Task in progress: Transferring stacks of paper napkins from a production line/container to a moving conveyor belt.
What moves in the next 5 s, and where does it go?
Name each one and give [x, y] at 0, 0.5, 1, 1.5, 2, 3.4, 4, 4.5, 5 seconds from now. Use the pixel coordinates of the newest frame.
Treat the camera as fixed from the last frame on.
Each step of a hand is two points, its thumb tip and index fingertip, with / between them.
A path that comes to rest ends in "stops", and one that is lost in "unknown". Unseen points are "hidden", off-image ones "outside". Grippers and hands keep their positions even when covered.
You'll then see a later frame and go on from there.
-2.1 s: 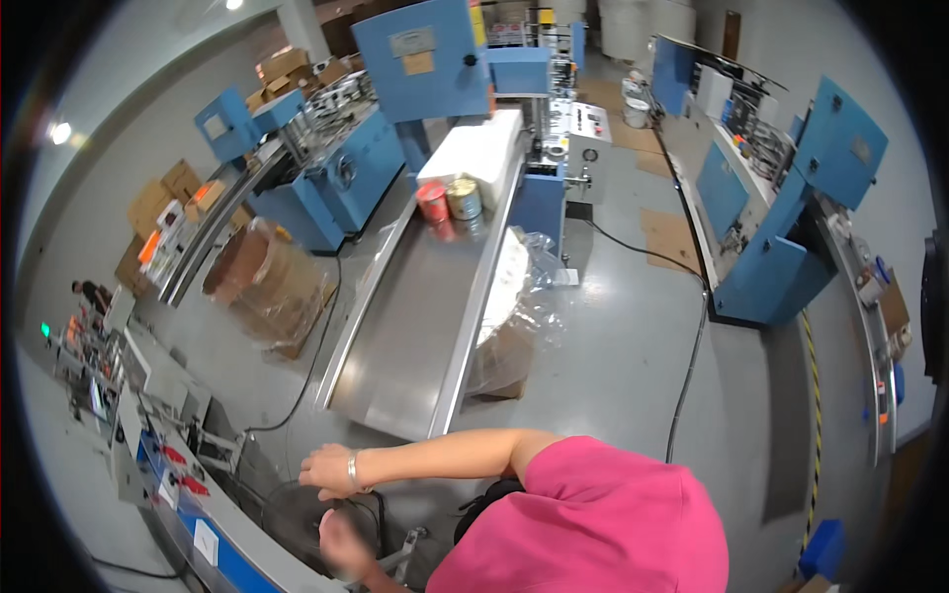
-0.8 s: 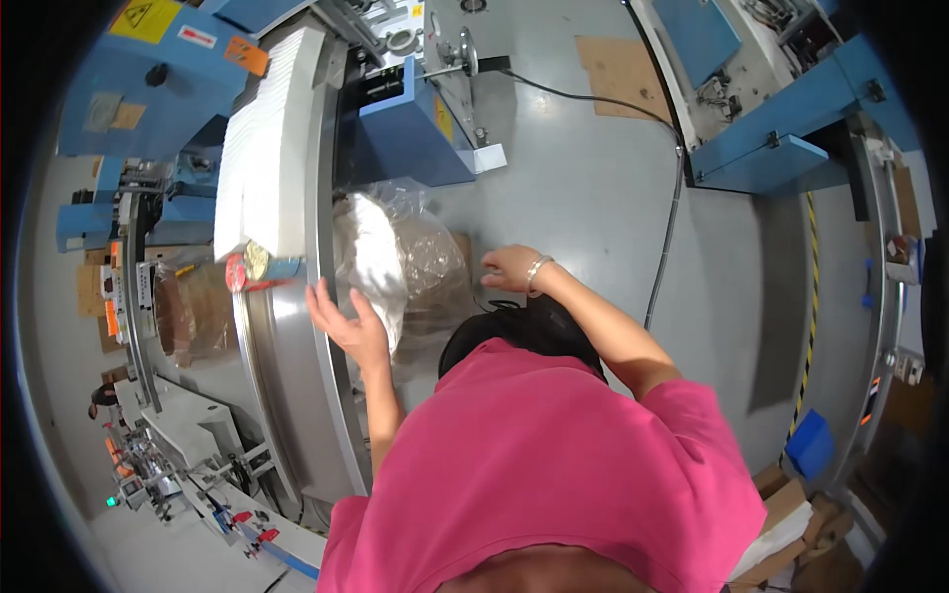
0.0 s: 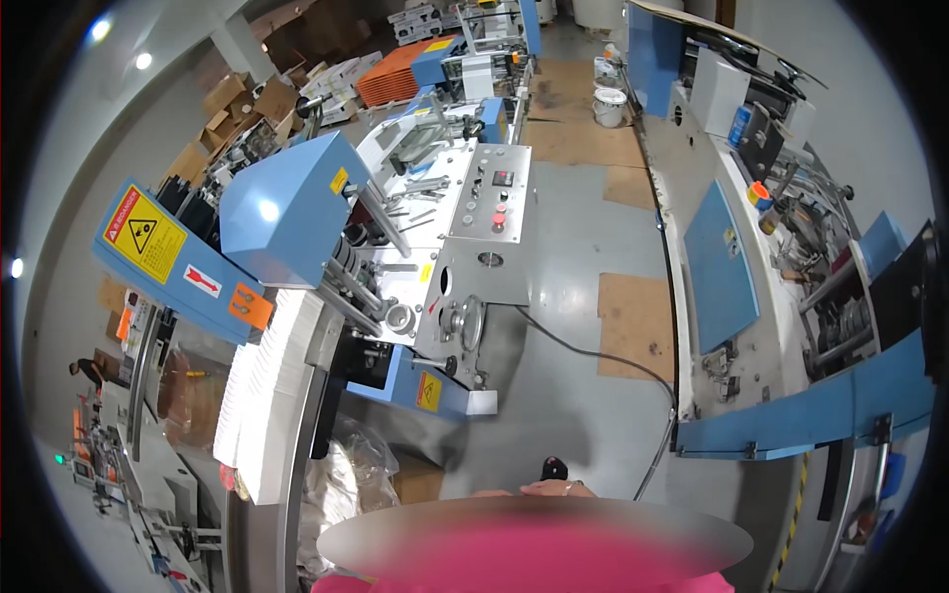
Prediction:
folded white napkin: [482, 402] [482, 402] [482, 402] [482, 402] [478, 402] [383, 494] hidden hidden hidden
left hand: [516, 508]/[520, 503] [491, 533]/[482, 521] [512, 527]/[521, 525] [535, 526]/[537, 522] [521, 528]/[522, 525] [374, 508]/[363, 507] [356, 505]/[357, 502] [362, 541]/[357, 526] [363, 538]/[346, 518]
right hand: [518, 489]/[521, 499] [485, 509]/[493, 514] [530, 513]/[547, 518] [515, 439]/[517, 438] [491, 409]/[482, 401] [392, 458]/[396, 456] [374, 473]/[372, 468] [338, 485]/[347, 480] [377, 492]/[398, 487]

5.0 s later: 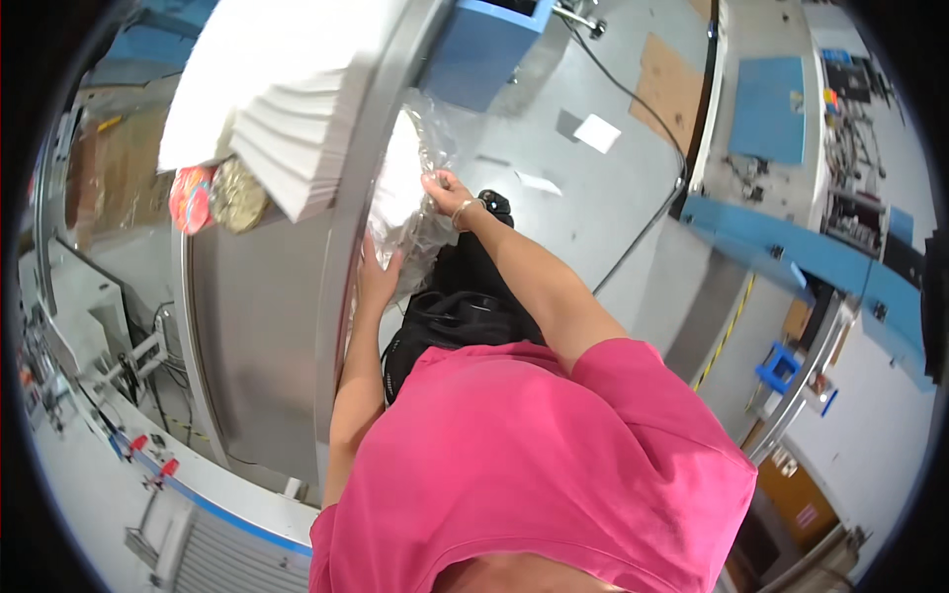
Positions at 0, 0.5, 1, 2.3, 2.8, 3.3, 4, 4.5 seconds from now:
folded white napkin: [540, 182] [540, 182] [520, 204] [430, 138] hidden hidden hidden hidden
folded white napkin: [598, 133] [598, 133] [598, 133] [415, 143] hidden hidden hidden hidden
left hand: [402, 253]/[368, 227] [382, 190]/[327, 203] [405, 264]/[384, 260] [433, 310]/[424, 307] [386, 276]/[368, 275] [408, 252]/[405, 247] [348, 280]/[336, 271] [357, 276]/[346, 273]
right hand: [419, 179]/[433, 175] [515, 220]/[521, 210] [520, 223]/[518, 202] [422, 146]/[408, 135] [383, 137]/[377, 123] [384, 146]/[381, 131] [372, 144]/[373, 140] [379, 205]/[380, 198]

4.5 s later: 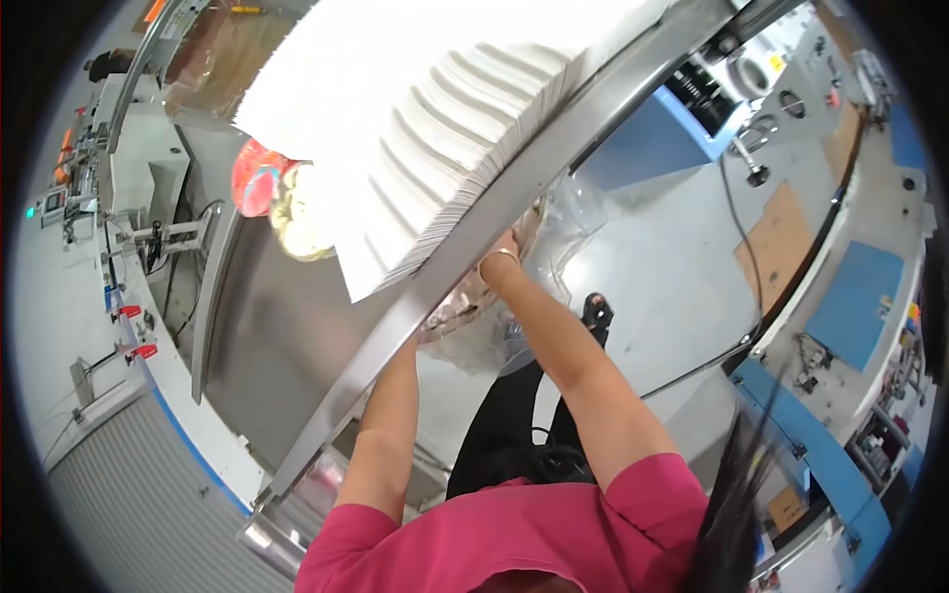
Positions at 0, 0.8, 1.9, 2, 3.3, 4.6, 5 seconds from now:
tin can stuffed with pale yellow material: [304, 212] [304, 212] [309, 272] [314, 268] hidden hidden hidden
left hand: [421, 290]/[412, 280] [430, 349]/[416, 322] [381, 311]/[338, 270] [384, 315]/[340, 273] [434, 261]/[440, 198] [424, 265]/[415, 217] [422, 261]/[419, 216]
right hand: [477, 241]/[481, 233] [465, 325]/[453, 312] [436, 276]/[409, 258] [435, 279]/[409, 258] [511, 217]/[508, 185] [458, 211]/[461, 180] [458, 201]/[479, 169]

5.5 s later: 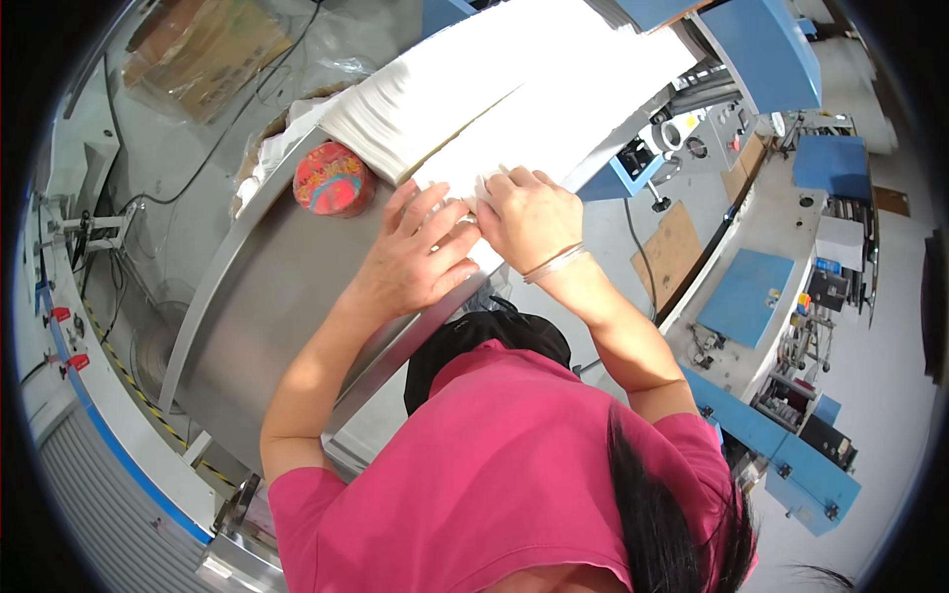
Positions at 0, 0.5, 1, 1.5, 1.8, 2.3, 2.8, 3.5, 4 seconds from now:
small bunch of white napkins: [492, 185] [557, 170] [592, 313] [606, 372] [566, 346] [526, 358] [404, 280] hidden hidden
white napkin printed COMMUNE: hidden [561, 173] [596, 316] [609, 376] [583, 366] [539, 373] [539, 377] [572, 422] [589, 441]
left hand: [468, 267]/[470, 237] [489, 245]/[489, 210] [588, 350]/[603, 317] [576, 389]/[604, 365] [559, 382]/[558, 349] [519, 368]/[529, 350] [391, 282]/[363, 273] [442, 289]/[438, 273] [567, 446]/[576, 450]
right hand: [485, 206]/[498, 199] [614, 196]/[608, 187] [615, 334]/[623, 306] [601, 373]/[606, 370] [585, 373]/[591, 371] [557, 380]/[562, 378] [544, 386]/[552, 384] [561, 429]/[561, 414] [570, 440]/[571, 421]

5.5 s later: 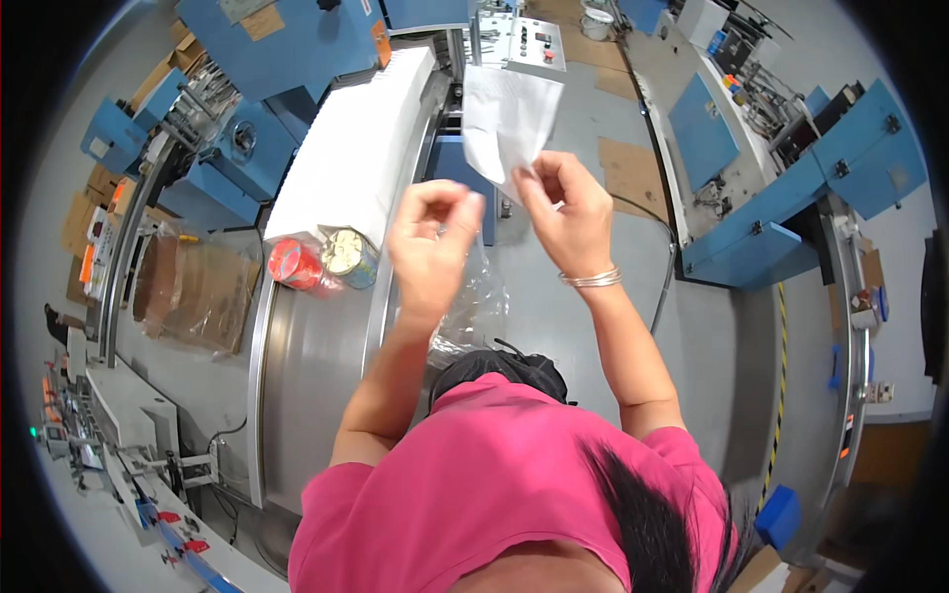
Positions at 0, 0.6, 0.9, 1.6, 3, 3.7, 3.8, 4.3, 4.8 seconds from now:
white napkin printed COMMUNE: [507, 125] [502, 140] [490, 144] [560, 183] [589, 187] [600, 209] [600, 195] [617, 184] [761, 141]
left hand: [478, 205]/[456, 189] [475, 189]/[479, 182] [468, 192]/[474, 189] [505, 198]/[507, 203] [499, 156]/[527, 139] [543, 195]/[557, 178] [531, 192]/[555, 167] [545, 163]/[571, 146] [672, 120]/[681, 111]
right hand: [523, 179]/[532, 162] [494, 211]/[498, 168] [488, 204]/[493, 176] [610, 190]/[609, 183] [608, 290]/[617, 286] [621, 310]/[625, 295] [635, 255]/[630, 252] [665, 203]/[652, 182] [798, 188]/[813, 173]

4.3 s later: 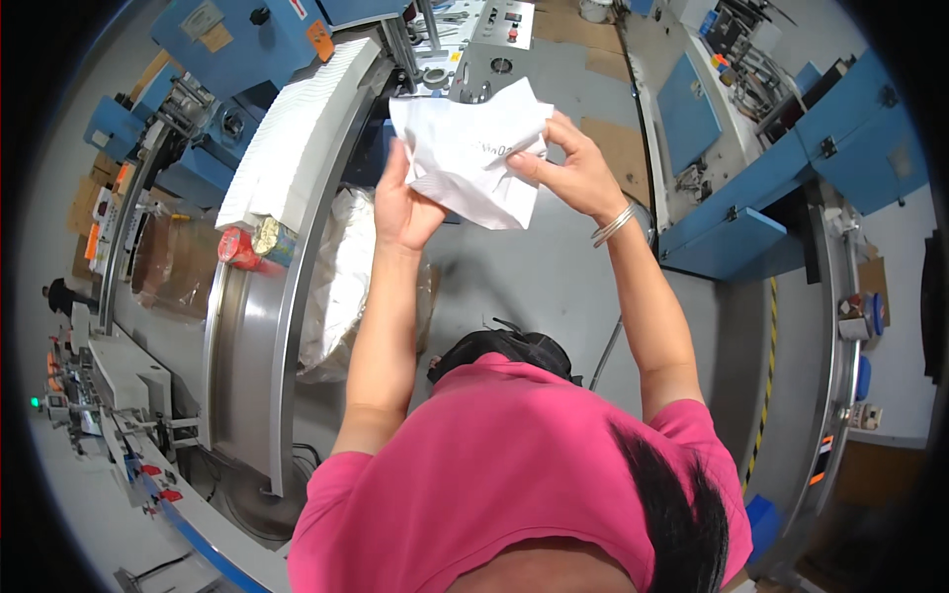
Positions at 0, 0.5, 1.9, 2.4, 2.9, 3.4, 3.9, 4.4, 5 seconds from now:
white napkin printed COMMUNE: [472, 154] [653, 82] [656, 194] [634, 231] [606, 252] [565, 259] [411, 344] hidden hidden
left hand: [395, 143]/[435, 122] [524, 76]/[547, 65] [584, 151]/[590, 168] [573, 225]/[582, 230] [544, 241]/[549, 254] [517, 276]/[525, 271] [395, 346]/[394, 338] [377, 298]/[377, 300] [398, 279]/[403, 289]
right hand: [515, 168]/[514, 147] [714, 137]/[744, 121] [729, 231]/[713, 245] [681, 269]/[670, 264] [668, 281]/[653, 291] [589, 273]/[587, 266] [444, 363]/[441, 353] [503, 363]/[508, 357] [486, 355]/[492, 350]

